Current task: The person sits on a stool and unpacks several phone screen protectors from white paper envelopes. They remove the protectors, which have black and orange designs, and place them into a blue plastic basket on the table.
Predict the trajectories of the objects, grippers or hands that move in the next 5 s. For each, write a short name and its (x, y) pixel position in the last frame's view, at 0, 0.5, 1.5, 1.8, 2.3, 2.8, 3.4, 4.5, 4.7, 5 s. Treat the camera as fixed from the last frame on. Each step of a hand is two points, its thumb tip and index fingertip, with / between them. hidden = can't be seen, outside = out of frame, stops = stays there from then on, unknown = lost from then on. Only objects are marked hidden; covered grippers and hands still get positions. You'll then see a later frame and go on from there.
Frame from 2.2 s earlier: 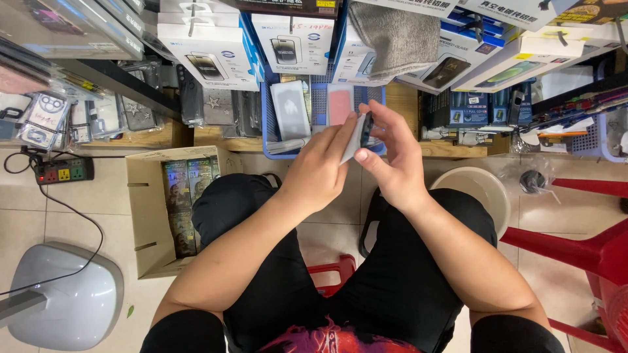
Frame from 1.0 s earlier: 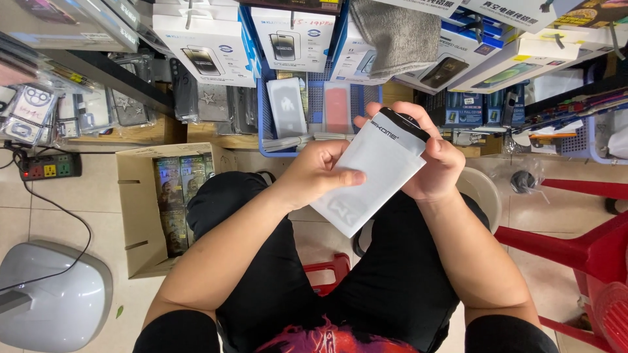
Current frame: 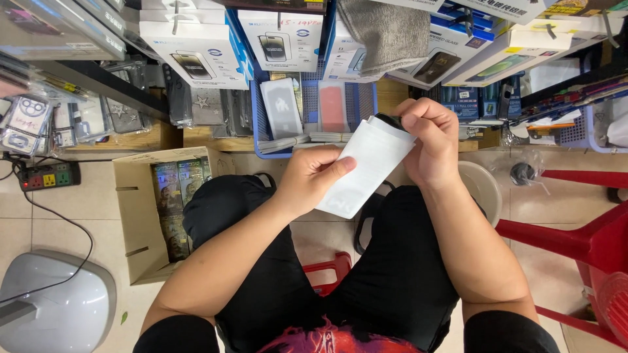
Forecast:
white paper envelope: (365, 168) (371, 168) (350, 198) (363, 207) (356, 223) (319, 161) (329, 157) (334, 157) (337, 159) (347, 192)
black screen protector: (390, 123) (411, 110) (395, 130) (377, 132) (416, 133) (377, 166) (381, 154) (392, 146) (399, 145) (382, 157)
left hand: (353, 162)/(346, 180) (363, 167)/(363, 172) (362, 173)/(363, 160) (367, 181)/(372, 164) (370, 190)/(371, 189) (319, 131)/(316, 127) (340, 148)/(334, 141) (340, 147)/(337, 141) (343, 138)/(339, 139) (348, 153)/(361, 156)
right hand: (409, 121)/(408, 128) (432, 98)/(431, 109) (434, 97)/(430, 103) (429, 104)/(389, 76) (479, 82)/(427, 75) (389, 120)/(352, 112) (401, 113)/(371, 102) (426, 102)/(391, 89) (456, 89)/(395, 82) (437, 97)/(372, 97)

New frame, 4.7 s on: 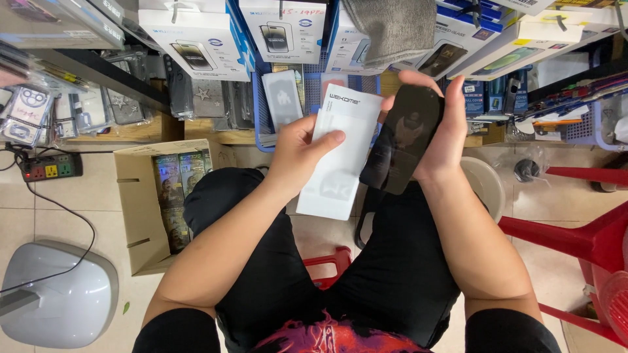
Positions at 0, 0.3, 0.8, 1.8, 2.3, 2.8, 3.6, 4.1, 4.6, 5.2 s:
white paper envelope: (339, 153) (349, 187) (335, 196) (322, 149) (297, 137) (306, 141) (314, 146) (316, 151) (337, 162) (301, 139)
black screen protector: (402, 139) (384, 151) (363, 167) (328, 155) (302, 139) (311, 144) (317, 147) (320, 152) (340, 181) (308, 137)
left hand: (346, 132)/(341, 132) (350, 146)/(363, 150) (353, 143)/(390, 166) (302, 118)/(348, 119) (270, 104)/(326, 100) (276, 109)/(331, 103) (290, 117)/(333, 115) (293, 119)/(342, 111) (326, 136)/(363, 147) (280, 107)/(331, 110)
right hand: (462, 82)/(399, 74) (443, 90)/(376, 89) (391, 110)/(356, 115) (340, 175)/(322, 120) (313, 236)/(286, 190) (322, 223)/(292, 183) (328, 219)/(301, 167) (324, 213)/(293, 170) (359, 172)/(333, 121) (314, 243)/(282, 198)

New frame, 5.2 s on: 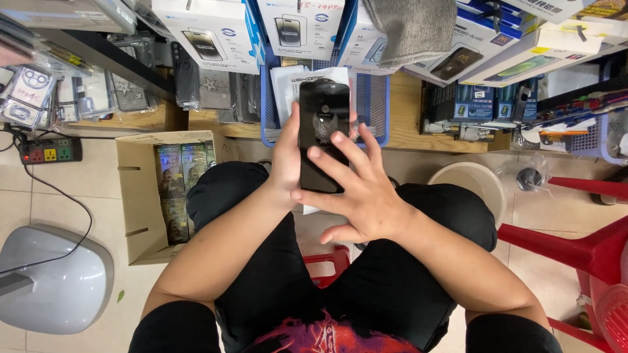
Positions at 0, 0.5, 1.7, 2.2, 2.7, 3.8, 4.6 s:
white paper envelope: (316, 137) (331, 153) (336, 151) (339, 156) (308, 127) (293, 122) (290, 122)
black screen protector: (324, 135) (337, 152) (345, 156) (346, 156) (307, 124) (297, 119) (293, 116)
left hand: (297, 103)/(348, 109) (311, 119)/(344, 114) (321, 128)/(367, 127) (324, 111)/(367, 132) (277, 93)/(325, 88) (248, 93)/(307, 76) (248, 90)/(311, 85)
right hand: (324, 244)/(293, 196) (340, 208)/(309, 158) (381, 160)/(379, 96) (375, 169)/(376, 95) (354, 200)/(334, 133) (343, 222)/(317, 172) (351, 219)/(332, 163)

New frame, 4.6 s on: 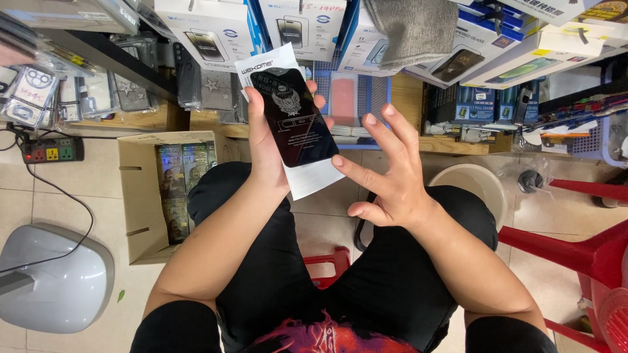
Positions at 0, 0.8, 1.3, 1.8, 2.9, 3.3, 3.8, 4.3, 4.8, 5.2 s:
white paper envelope: (290, 123) (301, 133) (338, 147) (349, 129) (317, 135) (318, 136) (320, 135) (323, 138) (343, 150) (345, 163)
black screen protector: (293, 117) (318, 128) (344, 142) (359, 157) (404, 146) (405, 145) (407, 140) (404, 141) (403, 144) (392, 142)
left hand: (249, 90)/(312, 85) (300, 105)/(305, 84) (366, 170)/(351, 99) (383, 174)/(346, 86) (320, 129)/(337, 108) (320, 129)/(342, 111) (317, 126)/(339, 106) (322, 120)/(347, 104) (343, 125)/(364, 114) (346, 126)/(348, 117)
right hand: (351, 219)/(332, 163) (349, 237)/(322, 189) (374, 195)/(351, 138) (387, 157)/(378, 100) (457, 120)/(384, 99) (456, 116)/(373, 119) (463, 102)/(374, 112) (453, 114)/(390, 89) (445, 127)/(395, 91) (409, 147)/(401, 88)

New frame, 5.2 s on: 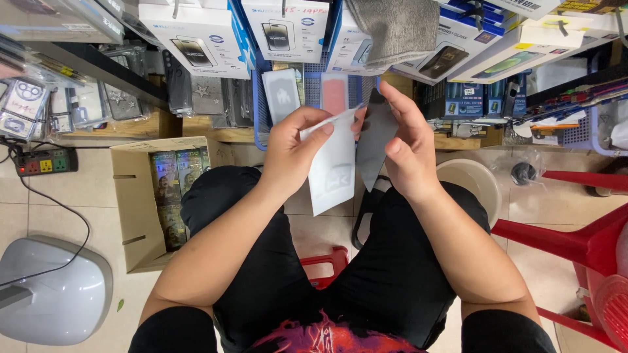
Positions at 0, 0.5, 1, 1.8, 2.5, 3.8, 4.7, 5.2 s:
white paper envelope: (332, 162) (327, 148) (331, 144) (338, 160) (334, 177) (339, 166) (336, 165) (316, 149)
black screen protector: (376, 139) (412, 120) (411, 115) (364, 120) hidden hidden hidden hidden
left hand: (331, 126)/(333, 117) (336, 132)/(320, 140) (329, 139)/(341, 133) (341, 143)/(331, 152) (343, 142)/(344, 137) (354, 157)/(350, 144) (350, 150)/(339, 132) (306, 104)/(303, 117)
right hand: (392, 143)/(383, 85) (455, 115)/(462, 66) (463, 103)/(448, 74) (386, 125)/(391, 87) (349, 152)/(347, 131) (356, 147)/(352, 135) (356, 145)/(354, 120) (308, 192)/(313, 203)

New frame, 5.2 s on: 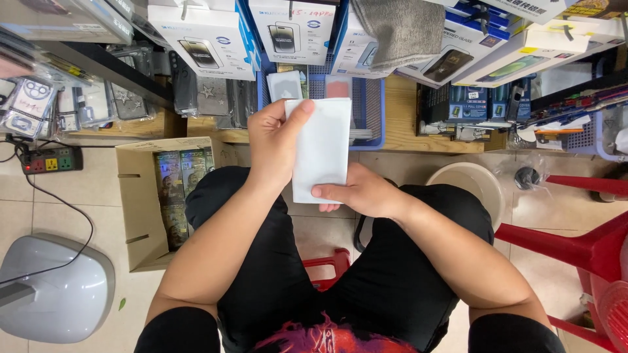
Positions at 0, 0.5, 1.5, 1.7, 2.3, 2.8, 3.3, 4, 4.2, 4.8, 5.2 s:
white paper envelope: (321, 150) (317, 147) (335, 203) (319, 214) (226, 171) (269, 98) (279, 85) stops
pink screen protector in sleeve: (338, 88) (338, 88) (338, 88) (338, 88) (338, 88) (338, 88) (338, 88) (337, 89) (340, 92) (314, 103) (332, 81)
left hand: (312, 105)/(308, 118) (311, 111)/(309, 135) (344, 129)/(327, 153) (324, 115)/(315, 140) (276, 81)/(275, 111) (354, 158)/(357, 156) (367, 182)/(366, 168) (359, 190)/(359, 168) (358, 187)/(360, 165) (299, 85)/(269, 55) (303, 55)/(365, 66)
right hand: (313, 193)/(317, 204) (312, 194)/(314, 200) (372, 122)/(365, 146) (345, 136)/(340, 150) (324, 137)/(319, 135) (305, 108)/(305, 111) (299, 111)/(303, 108) (328, 116)/(351, 98) (337, 114)/(355, 102) (321, 114)/(324, 113) (329, 130)/(319, 140)

